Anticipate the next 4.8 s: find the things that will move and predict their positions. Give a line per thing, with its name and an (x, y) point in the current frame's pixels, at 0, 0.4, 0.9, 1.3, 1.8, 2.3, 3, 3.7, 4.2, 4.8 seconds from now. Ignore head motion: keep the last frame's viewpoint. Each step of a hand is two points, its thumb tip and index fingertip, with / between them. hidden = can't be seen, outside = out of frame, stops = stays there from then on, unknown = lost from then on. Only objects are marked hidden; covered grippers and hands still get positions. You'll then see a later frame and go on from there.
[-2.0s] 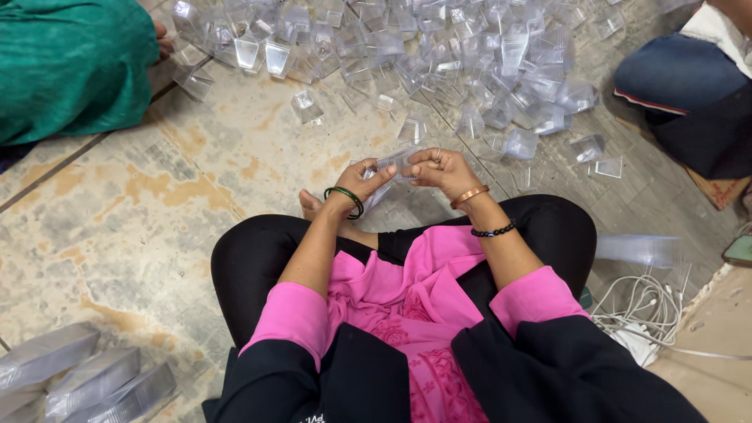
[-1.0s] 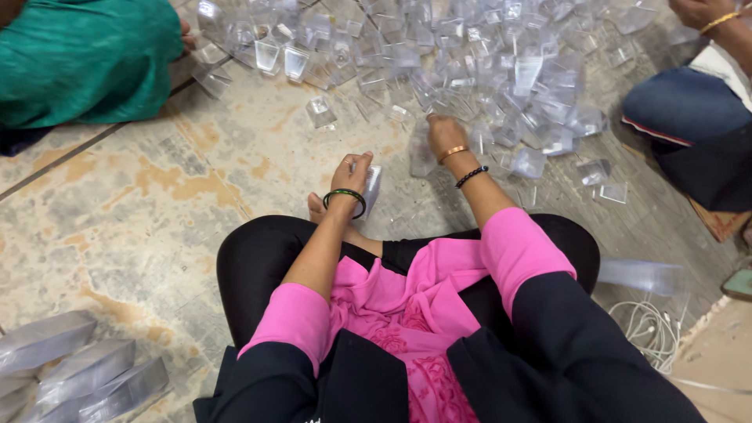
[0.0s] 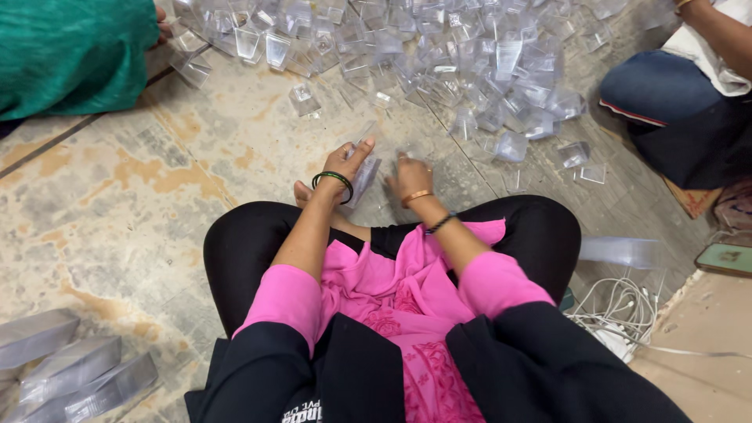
tall stack of clear plastic cups: (362, 179) (373, 183) (373, 178) (345, 160) (307, 157) (336, 169) (342, 172) (355, 183) (357, 182) (334, 181)
left hand: (374, 137)/(369, 159) (386, 150)/(390, 164) (366, 138)/(378, 146) (314, 119)/(346, 118) (295, 108)/(297, 107) (340, 125)/(338, 131) (346, 136)/(335, 144) (372, 165)/(367, 158) (369, 162)/(367, 151) (343, 156)/(348, 152)
right hand: (394, 162)/(398, 143) (393, 157)/(387, 139) (389, 165)/(385, 145) (394, 148)/(394, 136) (355, 142)/(355, 133) (355, 82)/(355, 98) (397, 95)/(409, 79) (382, 143)/(406, 127) (389, 153)/(411, 131) (484, 140)/(494, 130)

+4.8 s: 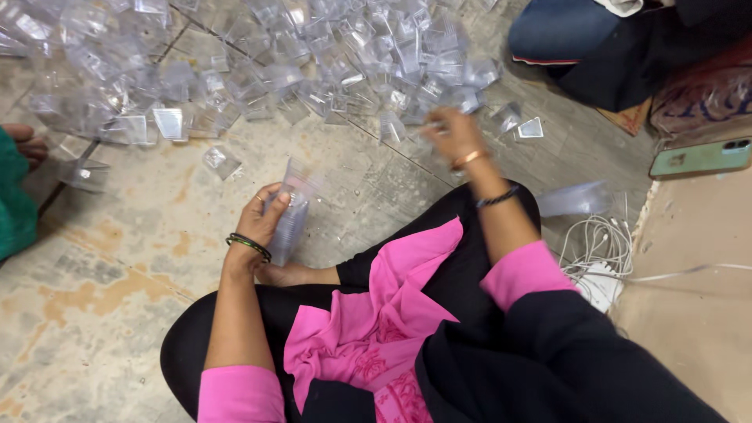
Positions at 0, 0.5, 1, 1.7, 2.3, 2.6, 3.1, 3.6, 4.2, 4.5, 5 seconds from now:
tall stack of clear plastic cups: (288, 223) (288, 230) (289, 234) (320, 219) (342, 268) (348, 275) (355, 273) (356, 298) (348, 302) (337, 305) (336, 301)
clear plastic cup: (529, 128) (529, 128) (529, 128) (338, 188) hidden hidden hidden hidden hidden hidden hidden
left hand: (287, 197)/(291, 189) (290, 206)/(292, 202) (287, 211)/(293, 207) (321, 202)/(315, 196) (340, 235)/(346, 235) (320, 234)/(341, 219) (317, 297)/(347, 271) (342, 340)/(328, 282) (317, 317)/(344, 288) (331, 325)/(314, 287) (335, 322)/(309, 289)
right hand: (419, 130)/(425, 117) (380, 153)/(384, 152) (495, 88)/(512, 73) (351, 176)/(342, 162) (375, 232)/(366, 212) (369, 248)/(355, 234) (388, 251)/(385, 242) (396, 303)/(376, 266) (379, 295)/(363, 268) (376, 301)/(356, 261) (369, 306)/(343, 271)

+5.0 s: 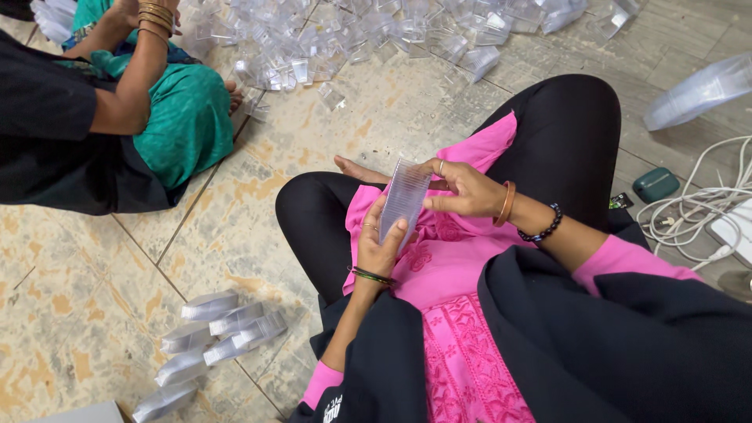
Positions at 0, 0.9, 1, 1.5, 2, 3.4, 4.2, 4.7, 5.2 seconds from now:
tall stack of clear plastic cups: (403, 203) (412, 221) (413, 224) (415, 228) (418, 229) (421, 223) (416, 231) (437, 223) (423, 209)
left hand: (401, 223)/(387, 198) (416, 198)/(404, 188) (420, 204)/(403, 193) (420, 199)/(420, 201) (429, 200)/(421, 194) (418, 191)/(417, 188) (409, 199)/(419, 189) (442, 198)/(443, 178) (389, 176)/(413, 164)
right hand: (426, 204)/(407, 174) (431, 204)/(418, 202) (435, 202)/(426, 201) (442, 201)/(432, 200) (442, 205)/(432, 206) (448, 193)/(436, 185) (694, 102)/(727, 99) (623, 89)/(631, 71) (419, 111)/(416, 100)

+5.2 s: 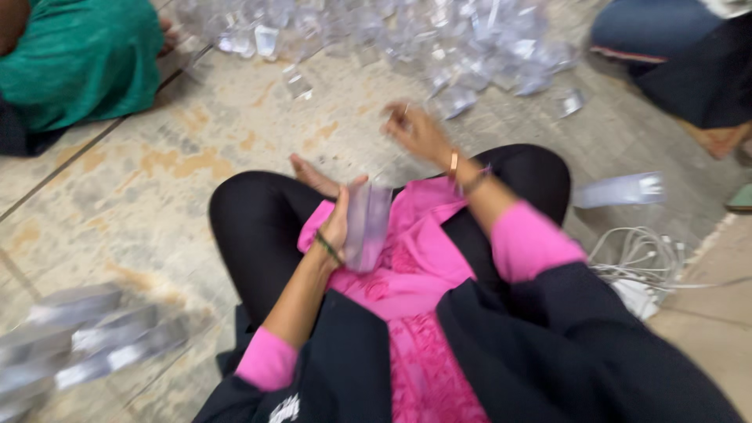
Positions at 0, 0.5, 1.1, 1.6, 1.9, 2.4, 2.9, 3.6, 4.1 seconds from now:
tall stack of clear plastic cups: (368, 227) (350, 221) (345, 201) (329, 173) (335, 173) (320, 182) (224, 230) (72, 305) (72, 305)
left hand: (344, 187)/(368, 179) (318, 183)/(347, 173) (295, 175)/(318, 153) (276, 163)/(285, 137) (293, 163)/(288, 135) (283, 166)/(283, 138) (189, 244)/(172, 245) (257, 151)/(240, 136) (329, 22)/outside
right hand: (385, 127)/(384, 114) (385, 122)/(387, 122) (373, 181)/(367, 162) (350, 218)/(365, 173) (353, 219)/(364, 181) (338, 234)/(351, 186) (408, 197)/(409, 176) (446, 82)/(482, 53) outside

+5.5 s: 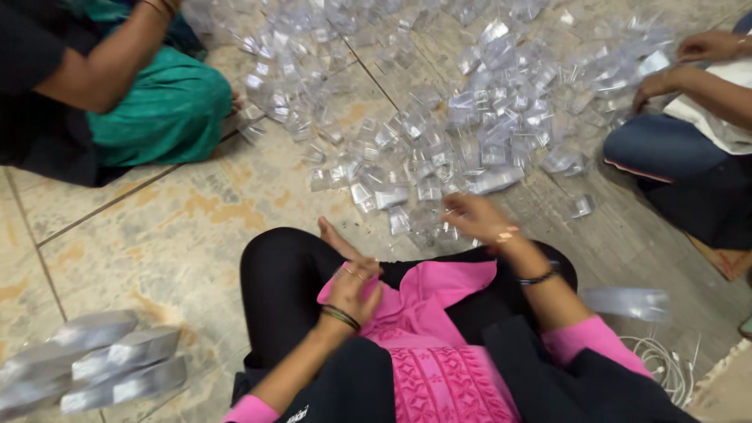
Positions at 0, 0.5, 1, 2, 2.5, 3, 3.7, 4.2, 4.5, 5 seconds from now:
short stack of clear plastic cups: hidden hidden hidden hidden (351, 245) (359, 248) (365, 249) (374, 244) stops
left hand: (377, 286)/(376, 273) (380, 279)/(382, 265) (367, 303)/(363, 296) (358, 261)/(351, 244) (352, 219)/(363, 218) (367, 226)/(370, 218) (366, 217)/(374, 211) (370, 213)/(362, 215) (368, 220)/(365, 221) (363, 224)/(364, 226)
right hand: (444, 218)/(445, 201) (352, 243)/(385, 227) (371, 270)/(387, 263) (392, 202)/(389, 202) (399, 213)/(399, 205) (417, 201)/(418, 191) (369, 251)/(368, 236) (453, 189)/(453, 180) (443, 166)/(451, 166) (418, 193)/(424, 181)

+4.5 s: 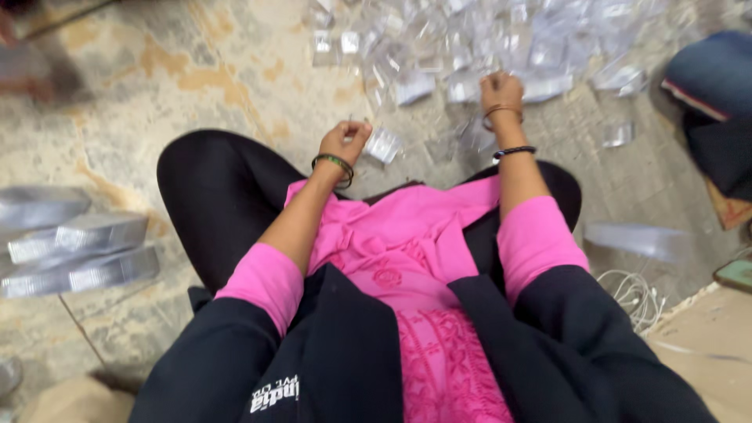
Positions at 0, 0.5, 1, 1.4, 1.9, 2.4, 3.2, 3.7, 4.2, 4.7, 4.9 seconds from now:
short stack of clear plastic cups: (382, 146) (382, 146) (382, 146) (382, 146) (374, 171) stops
few nested clear plastic cups: hidden (448, 88) (385, 143) (400, 129) (382, 156) hidden hidden hidden hidden hidden hidden
few nested clear plastic cups: hidden hidden hidden hidden hidden hidden (404, 114) (388, 137) (384, 129) (398, 140) (377, 170)
left hand: (377, 117)/(371, 118) (367, 122)/(366, 125) (373, 133)/(393, 126) (365, 113)/(360, 87) (373, 142)/(376, 142) (352, 110)/(339, 115) (397, 144)/(381, 122) (379, 131)/(379, 126) (383, 143)/(381, 109) (378, 150)/(378, 108) (379, 148)/(367, 129)
right hand: (474, 61)/(483, 63) (437, 92)/(446, 79) (388, 161)/(391, 148) (408, 138)/(410, 128) (368, 154)/(366, 143) (350, 115)/(354, 105) (404, 112)/(401, 97) (394, 149)/(397, 132) (391, 151)/(392, 132) (403, 169)/(403, 158) (380, 188)/(372, 176)

